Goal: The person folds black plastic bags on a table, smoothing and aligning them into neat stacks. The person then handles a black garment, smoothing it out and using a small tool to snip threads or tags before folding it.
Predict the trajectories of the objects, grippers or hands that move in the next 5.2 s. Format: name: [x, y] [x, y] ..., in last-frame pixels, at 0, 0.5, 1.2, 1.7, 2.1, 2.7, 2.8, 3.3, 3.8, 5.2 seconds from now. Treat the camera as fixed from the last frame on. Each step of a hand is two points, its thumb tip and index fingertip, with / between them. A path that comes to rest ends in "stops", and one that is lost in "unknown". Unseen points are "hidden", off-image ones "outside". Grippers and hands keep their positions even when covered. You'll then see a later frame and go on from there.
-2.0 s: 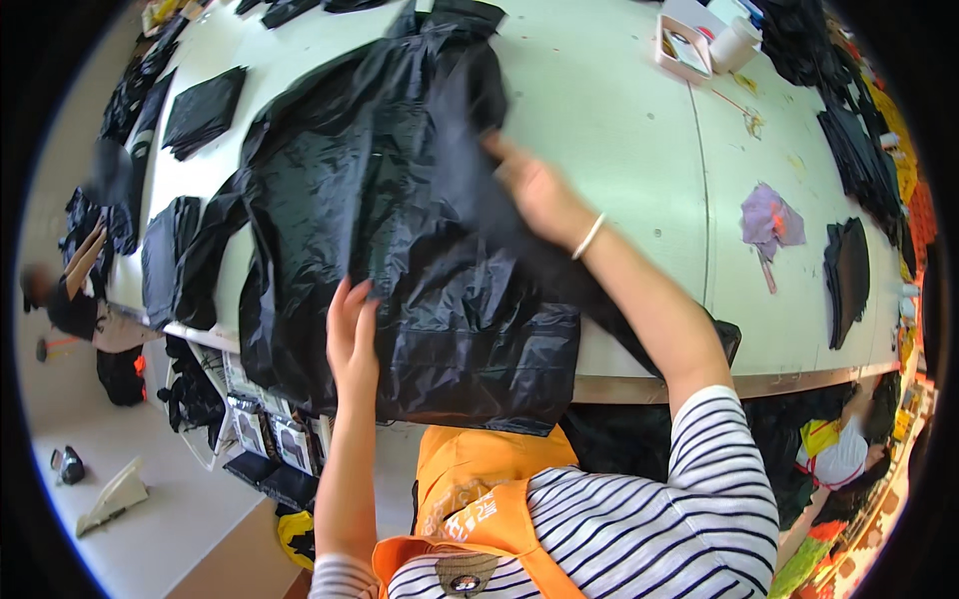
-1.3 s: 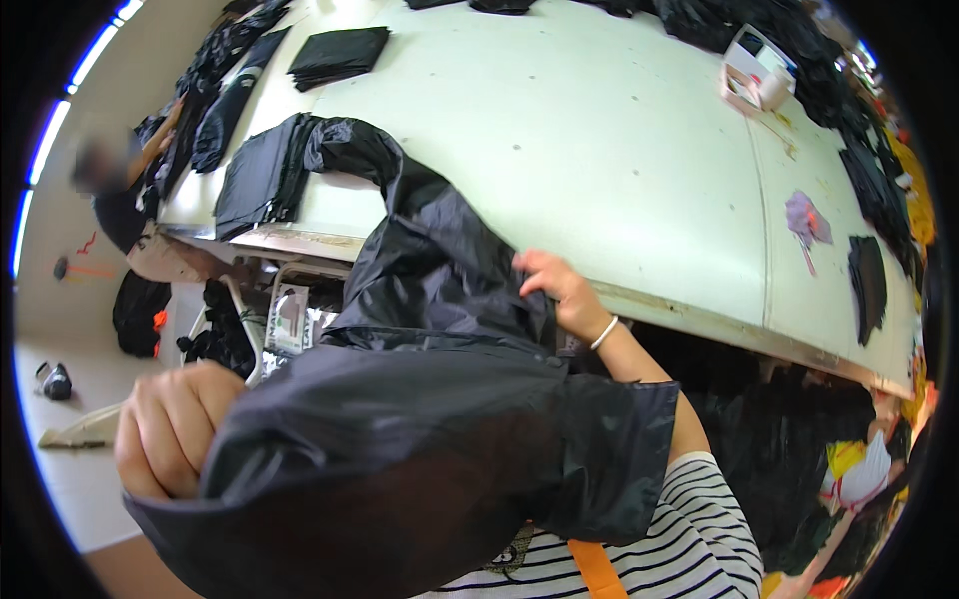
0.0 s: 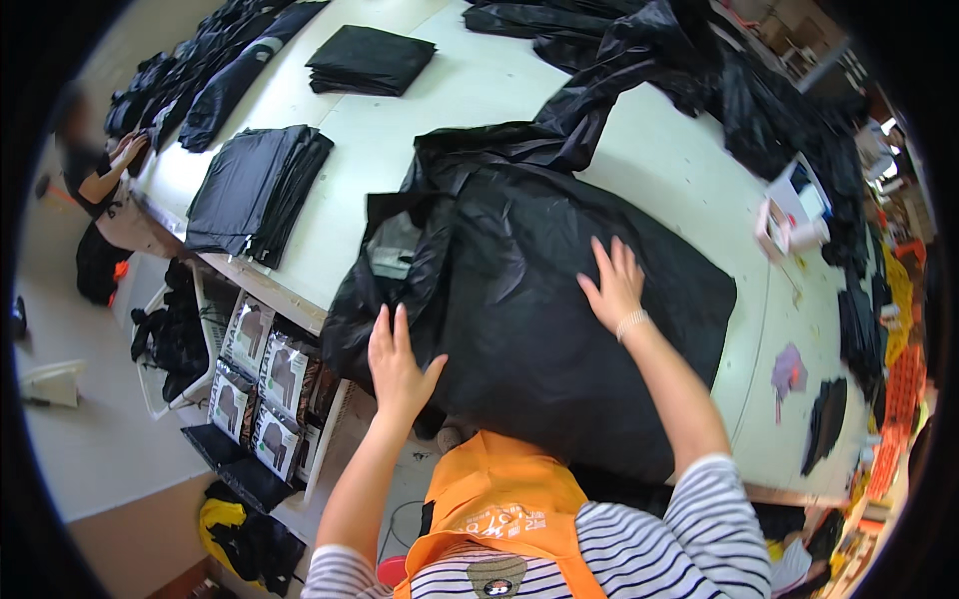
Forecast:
black rain jacket: [532, 307] [503, 288] [548, 288] [522, 284] [519, 264] [495, 270] [498, 270] [498, 270] [530, 291] [535, 222]
left hand: [431, 355]/[391, 306] [279, 204]/[259, 197] [472, 82]/[461, 87] [390, 246]/[372, 205] [387, 229]/[365, 196] [339, 238]/[326, 203] [327, 239]/[309, 209] [312, 368]/[299, 357] [316, 357]/[328, 362] [329, 122]/[337, 126]
right hand: [585, 273]/[600, 235] [619, 306]/[635, 277] [759, 282]/[750, 288] [646, 326]/[673, 306] [638, 284]/[660, 261] [585, 263]/[604, 237] [585, 261]/[604, 235] [580, 254]/[600, 229] [680, 448]/[686, 453] [761, 332]/[752, 338]

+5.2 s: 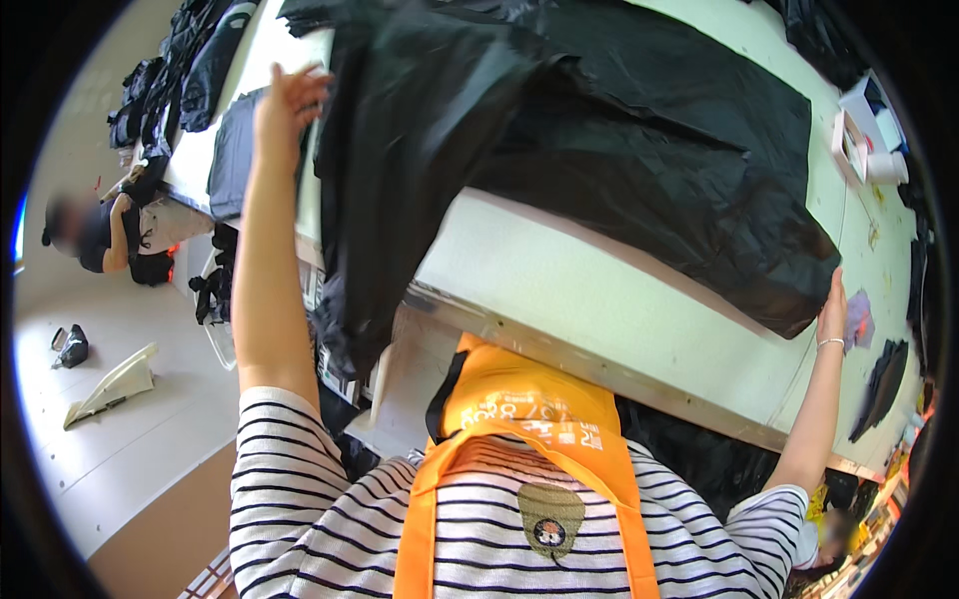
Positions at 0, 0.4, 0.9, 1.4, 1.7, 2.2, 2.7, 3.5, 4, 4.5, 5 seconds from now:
black rain jacket: [562, 127] [574, 129] [573, 171] [551, 167] [546, 170] [593, 168] [610, 174] [568, 165] [576, 150] [564, 223] [557, 210]
left hand: [289, 84]/[306, 79] [362, 136]/[349, 142] [355, 202]/[332, 206] [358, 203]/[337, 207] [364, 204]/[344, 209] [351, 198]/[344, 168] [549, 184]/[551, 137] [476, 28]/outside [431, 11]/[411, 17] [374, 239]/[374, 220] [378, 234]/[374, 221]
right hand: [834, 274]/[823, 275] [806, 294]/[798, 295] [783, 311]/[794, 317] [430, 309]/[447, 277] [630, 291]/[645, 264] [778, 273]/[806, 272] [796, 306]/[798, 314] [698, 96]/[694, 49] [777, 146]/[774, 122] [675, 334]/[693, 295] [694, 323]/[688, 300]

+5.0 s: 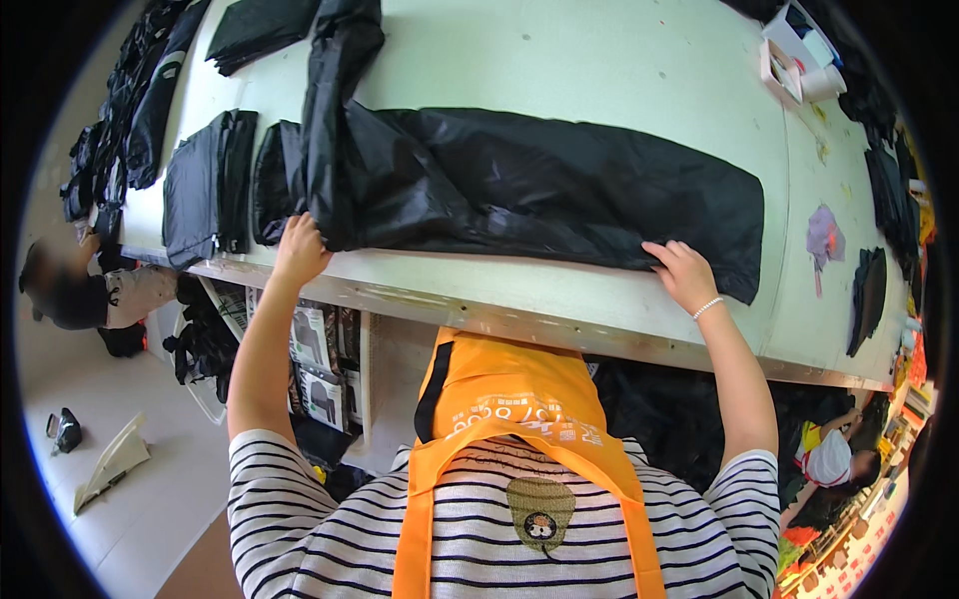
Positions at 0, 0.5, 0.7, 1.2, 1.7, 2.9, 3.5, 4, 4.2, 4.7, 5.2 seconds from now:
black rain jacket: [502, 187] [479, 186] [462, 174] [416, 165] [445, 171] [528, 211] [512, 199] [507, 190] [478, 188] [467, 200] [459, 207]
left hand: [332, 245]/[326, 232] [352, 230]/[351, 209] [360, 227]/[359, 209] [348, 219]/[344, 204] [317, 125]/[317, 112] [367, 129]/[343, 109] [636, 236]/[646, 178] [607, 159]/[625, 163] [548, 134]/[571, 166] [498, 177]/[518, 181] [492, 182]/[507, 192]
right hand: [661, 269]/[650, 248] [549, 128]/[558, 116] outside unknown

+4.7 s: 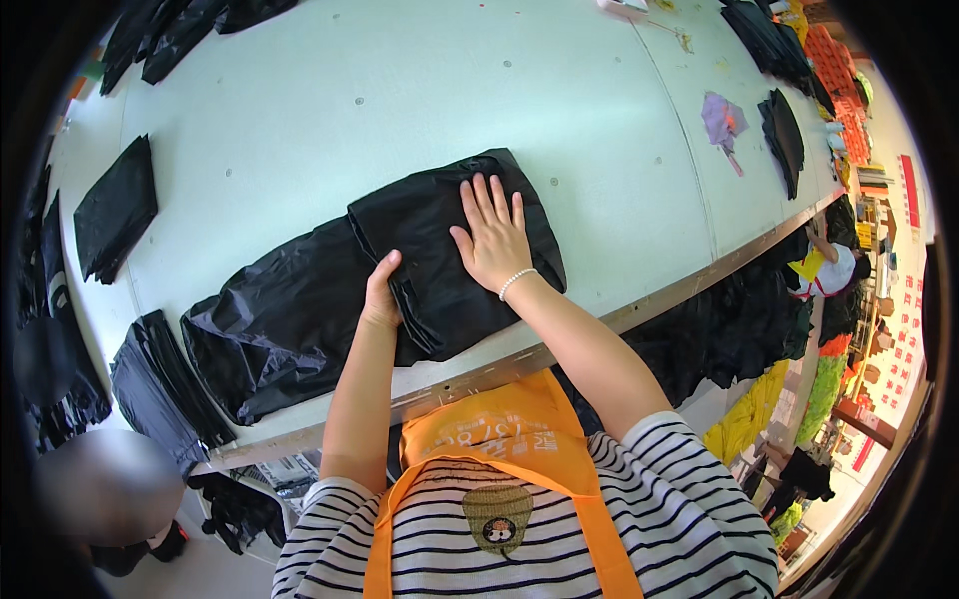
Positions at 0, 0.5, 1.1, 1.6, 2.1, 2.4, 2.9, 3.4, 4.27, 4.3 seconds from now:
black rain jacket: [382, 277] [380, 287] [354, 282] stops
folded black rain pants: [115, 207] [115, 207] [115, 207] [115, 207] [115, 207] [115, 207] [115, 215] [393, 272] [417, 268] [417, 268]
left hand: [402, 262]/[421, 251] [399, 267]/[416, 265] [369, 249]/[349, 239] [260, 279]/[224, 273] [412, 288]/[400, 236] unknown
right hand: [456, 229]/[467, 184] [481, 143]/[484, 153] [454, 278]/[438, 233] [453, 273]/[437, 229] [462, 280]/[444, 232] [202, 188]/[214, 193] [143, 174]/[145, 170] [512, 240]/[492, 220] [458, 273]/[438, 221] unknown

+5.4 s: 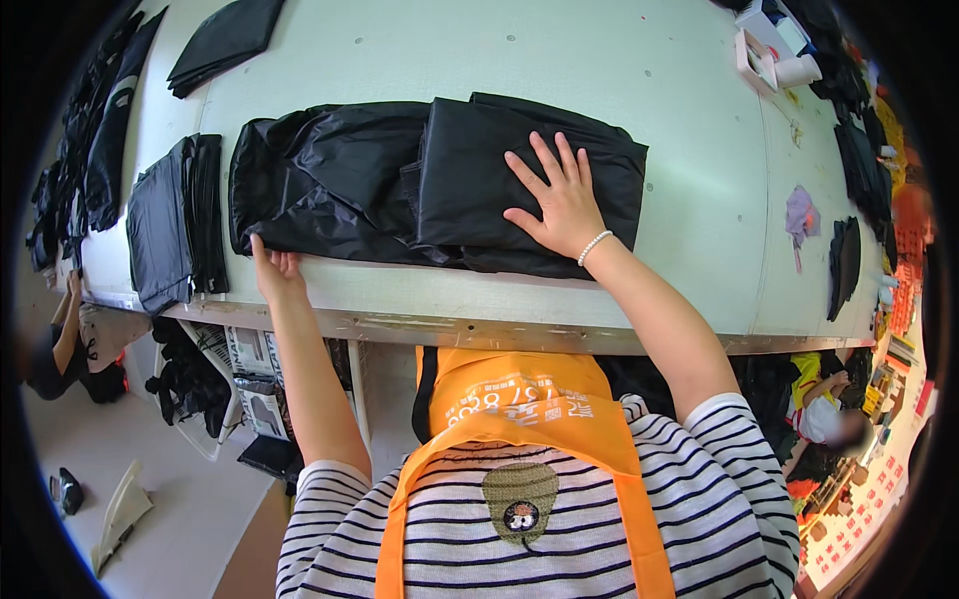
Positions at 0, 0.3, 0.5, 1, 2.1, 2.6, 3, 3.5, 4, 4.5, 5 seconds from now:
black rain jacket: [382, 180] [358, 167] [520, 186] [519, 173] [512, 220] [500, 231] [467, 170] [379, 135] [392, 134] [497, 214] [583, 360]
black storage pouch: [169, 222] [169, 222] [169, 222] [169, 222] [169, 222] [169, 222] [169, 222] [169, 222] [168, 228] [215, 156] [410, 192]
left hand: [257, 232]/[268, 230] [284, 196]/[286, 177] [546, 267]/[547, 254] [543, 261]/[561, 245] [488, 275]/[415, 253] [468, 306]/[433, 293] [440, 258]/[403, 242] [382, 237]/[376, 214] [212, 207]/[196, 197] [276, 200]/[279, 170] [427, 255]/[426, 241]
right hand: [510, 212]/[511, 158] [506, 211]/[508, 156] [590, 169]/[550, 157] [620, 135]/[629, 133] [566, 224]/[620, 198] [554, 266]/[611, 228] [481, 216]/[481, 154] [327, 228]/[329, 158] [347, 207]/[339, 161] [440, 255]/[465, 218] [546, 408]/[568, 377]

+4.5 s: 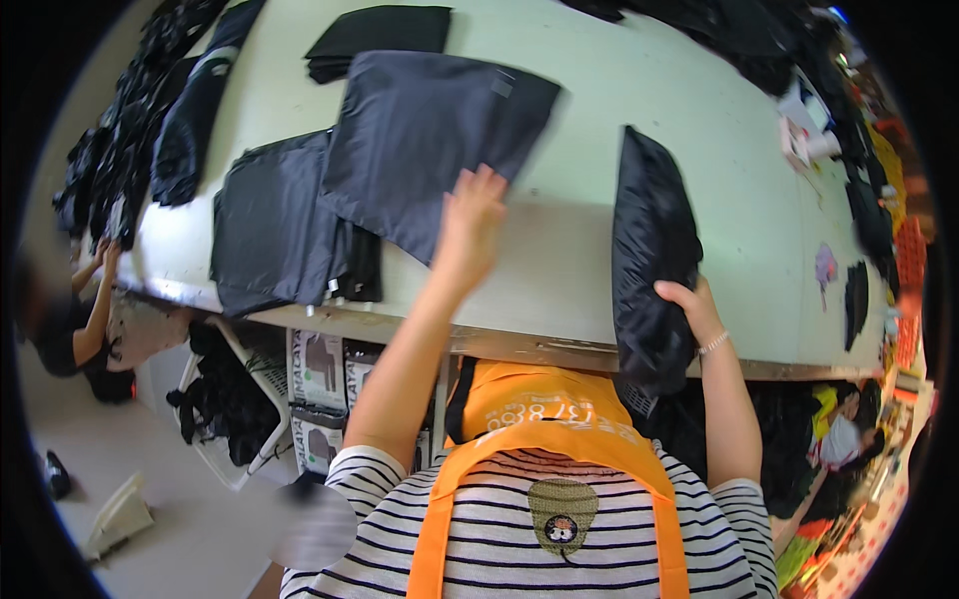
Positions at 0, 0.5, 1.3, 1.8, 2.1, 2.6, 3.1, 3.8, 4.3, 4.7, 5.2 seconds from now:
black rain jacket: [655, 262] [721, 375] [597, 315] [601, 305] [622, 372] [618, 381] [620, 322] [626, 239] [659, 245] [669, 217] [682, 240]
black storage pouch: [435, 150] [598, 236] [601, 212] [608, 197] [574, 248] [613, 234] [684, 214] [616, 173] [656, 189] [650, 232] [659, 202]
left hand: [493, 216]/[497, 188] [597, 292]/[597, 280] [516, 275]/[521, 227] [533, 274]/[523, 287] [596, 385]/[582, 370] [664, 346]/[667, 337] [583, 289]/[598, 234] [564, 271]/[570, 256] [632, 297]/[680, 261] [642, 228]/[692, 183] [653, 272]/[692, 236]
right hand: [660, 285]/[658, 261] [712, 401]/[717, 380] [618, 364]/[613, 316] [622, 353]/[626, 307] [613, 340]/[628, 326] [612, 315]/[622, 284] [656, 267]/[677, 244] [592, 336]/[599, 298] [631, 285]/[620, 265] [629, 288]/[624, 290] [670, 291]/[669, 287]

